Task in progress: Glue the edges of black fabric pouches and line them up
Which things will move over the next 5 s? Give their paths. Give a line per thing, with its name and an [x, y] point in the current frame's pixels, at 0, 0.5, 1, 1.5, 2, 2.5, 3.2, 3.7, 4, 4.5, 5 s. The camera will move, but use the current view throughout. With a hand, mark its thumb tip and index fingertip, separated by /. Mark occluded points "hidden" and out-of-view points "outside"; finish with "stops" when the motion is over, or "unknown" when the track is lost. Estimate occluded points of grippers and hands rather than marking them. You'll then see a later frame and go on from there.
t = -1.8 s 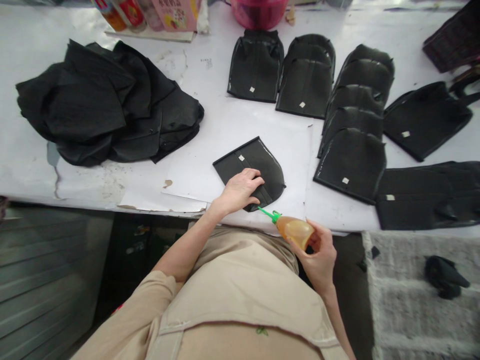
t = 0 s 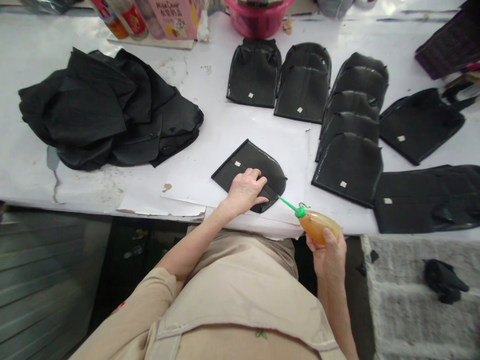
amber glue bottle with green nozzle: [317, 226] [315, 227] [310, 227] [308, 231] [306, 237] stops
right hand: [321, 226]/[322, 223] [320, 227]/[323, 225] [309, 230]/[322, 225] [302, 237]/[322, 228] [294, 242]/[319, 231] stops

